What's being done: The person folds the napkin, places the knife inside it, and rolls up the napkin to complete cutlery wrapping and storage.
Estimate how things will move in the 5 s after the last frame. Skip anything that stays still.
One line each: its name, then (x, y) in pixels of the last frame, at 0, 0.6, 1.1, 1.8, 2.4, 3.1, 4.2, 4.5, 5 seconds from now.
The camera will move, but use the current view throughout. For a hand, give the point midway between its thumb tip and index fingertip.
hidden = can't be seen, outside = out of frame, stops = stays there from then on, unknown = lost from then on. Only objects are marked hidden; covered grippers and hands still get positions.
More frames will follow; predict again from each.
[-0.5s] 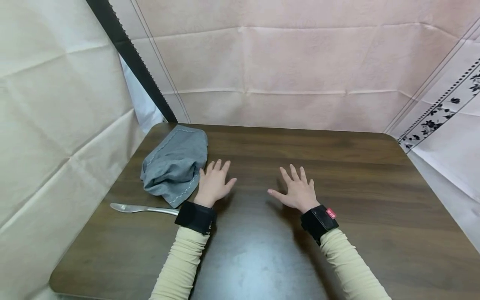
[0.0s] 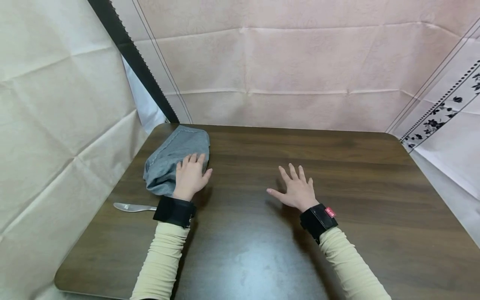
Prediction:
grey cloth napkin with white stitching: (175, 162) (181, 162) (182, 162) (215, 170) (226, 174) (247, 180) (253, 183) (253, 182) (265, 183)
left hand: (206, 161) (186, 161) (184, 167) (208, 166) (219, 174) (237, 181) (230, 204) (230, 208) (228, 210)

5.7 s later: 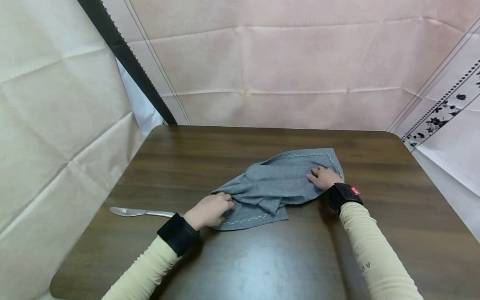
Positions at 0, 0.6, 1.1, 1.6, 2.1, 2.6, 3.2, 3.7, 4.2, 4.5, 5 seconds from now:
grey cloth napkin with white stitching: (276, 187) (275, 184) (276, 184) (274, 186) (275, 182) (277, 180) (272, 179) (272, 179) (271, 179) (270, 181) (266, 191)
left hand: (230, 216) (271, 236) (249, 228) (231, 234) (206, 229) (190, 215) (263, 216) (265, 205) (269, 205) (267, 212) (256, 242)

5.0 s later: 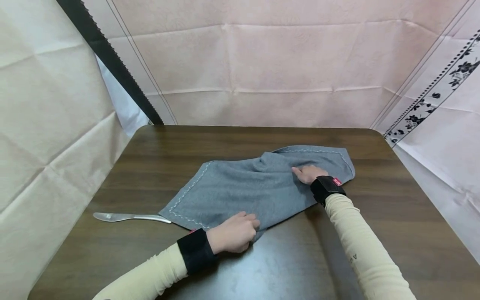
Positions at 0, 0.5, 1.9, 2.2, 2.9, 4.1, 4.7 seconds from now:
grey cloth napkin with white stitching: (255, 190) (254, 192) (255, 185) (254, 185) (256, 190) (269, 198) (270, 198)
left hand: (246, 241) (252, 256) (268, 188) (268, 187) (263, 181) (243, 187) unknown
right hand: (295, 169) (290, 168) (288, 198) (283, 199) (289, 210) (339, 208) (338, 227)

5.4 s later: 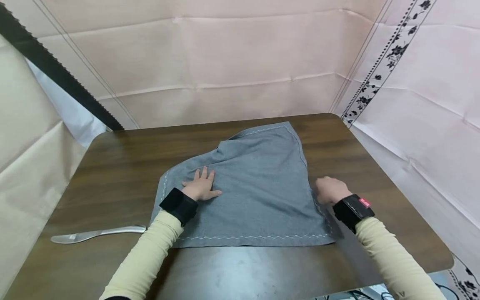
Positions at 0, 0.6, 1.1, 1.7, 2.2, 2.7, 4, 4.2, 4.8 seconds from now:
left hand: (215, 182) (216, 181) (216, 181) (190, 159) (189, 163) (185, 165) (190, 154) (202, 155) (196, 154)
right hand: (321, 198) (305, 185) (288, 175) (275, 178) (272, 180) (272, 180) (268, 173) stops

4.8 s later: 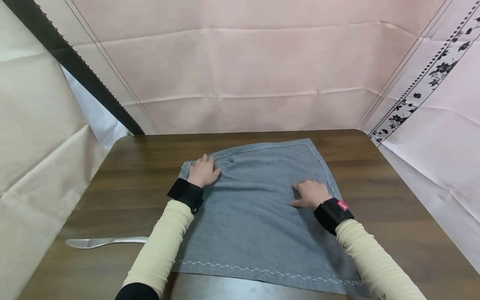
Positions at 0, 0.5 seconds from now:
left hand: (214, 165) (210, 205)
right hand: (289, 194) (221, 160)

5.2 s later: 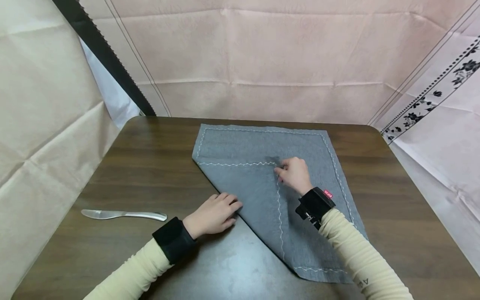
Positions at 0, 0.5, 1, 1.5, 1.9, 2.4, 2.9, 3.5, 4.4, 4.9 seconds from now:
grey cloth napkin with white stitching: (275, 188) (277, 184) (286, 179) (294, 171) (294, 171) (291, 169) (287, 167) (273, 171) (268, 175) (268, 179)
left hand: (237, 213) (247, 213) (259, 208) (262, 207) (258, 206) (261, 179) (256, 181) (252, 204) (211, 190) (198, 196)
right hand: (276, 172) (294, 158) (311, 140) (324, 129) (325, 132) (306, 184) (306, 196) (302, 195) (328, 203) (330, 209)

